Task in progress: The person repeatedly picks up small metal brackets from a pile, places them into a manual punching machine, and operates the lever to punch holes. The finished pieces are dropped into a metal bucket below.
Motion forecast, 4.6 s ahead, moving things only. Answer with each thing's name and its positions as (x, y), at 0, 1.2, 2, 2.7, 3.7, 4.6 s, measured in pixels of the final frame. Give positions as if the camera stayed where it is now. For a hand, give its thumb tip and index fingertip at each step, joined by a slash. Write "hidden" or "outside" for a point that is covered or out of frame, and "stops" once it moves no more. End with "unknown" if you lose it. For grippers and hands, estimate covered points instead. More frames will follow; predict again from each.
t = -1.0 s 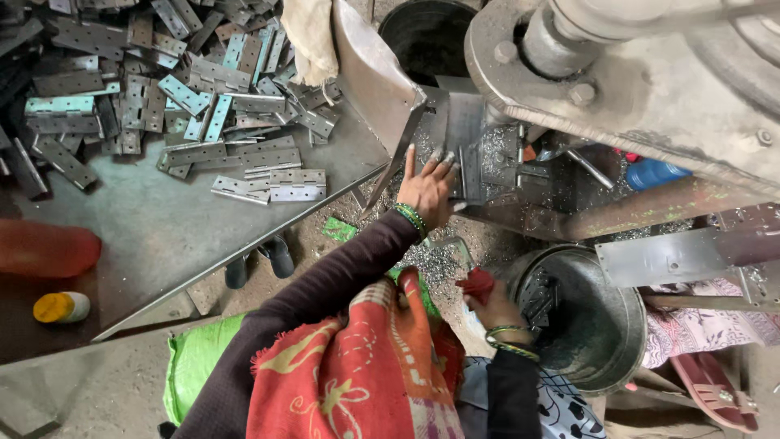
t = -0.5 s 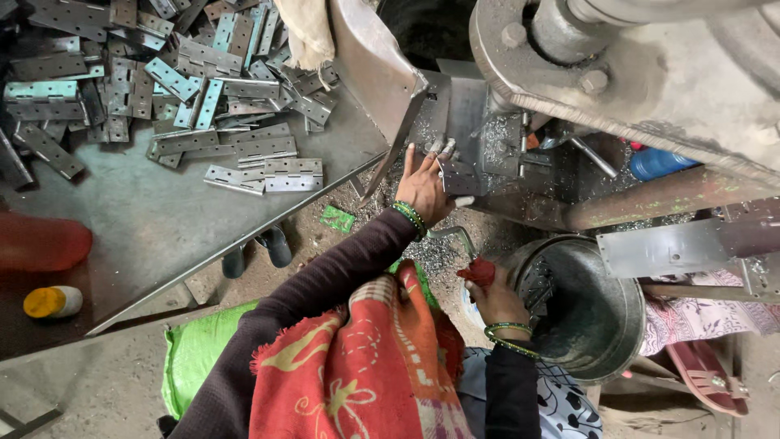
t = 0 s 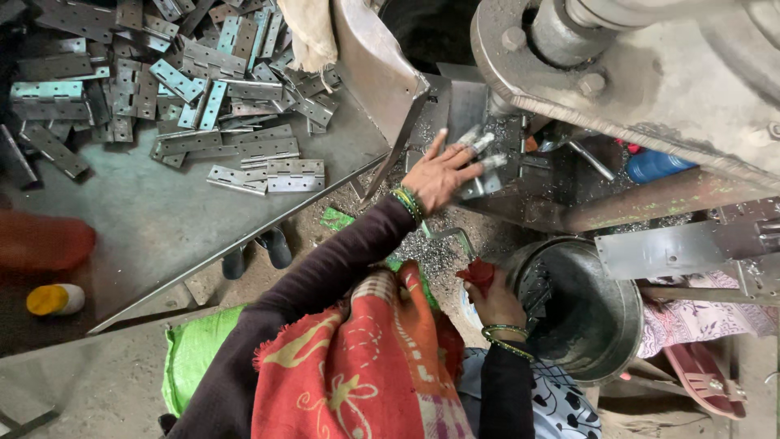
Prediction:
steel hinge: (480, 180) (465, 168) (467, 144) (467, 111) hidden hidden
left hand: (464, 201)/(487, 165) (448, 184)/(452, 158) (450, 177)/(455, 144) (452, 151)/(458, 132) (458, 161)/(453, 130) (302, 150)/(305, 150)

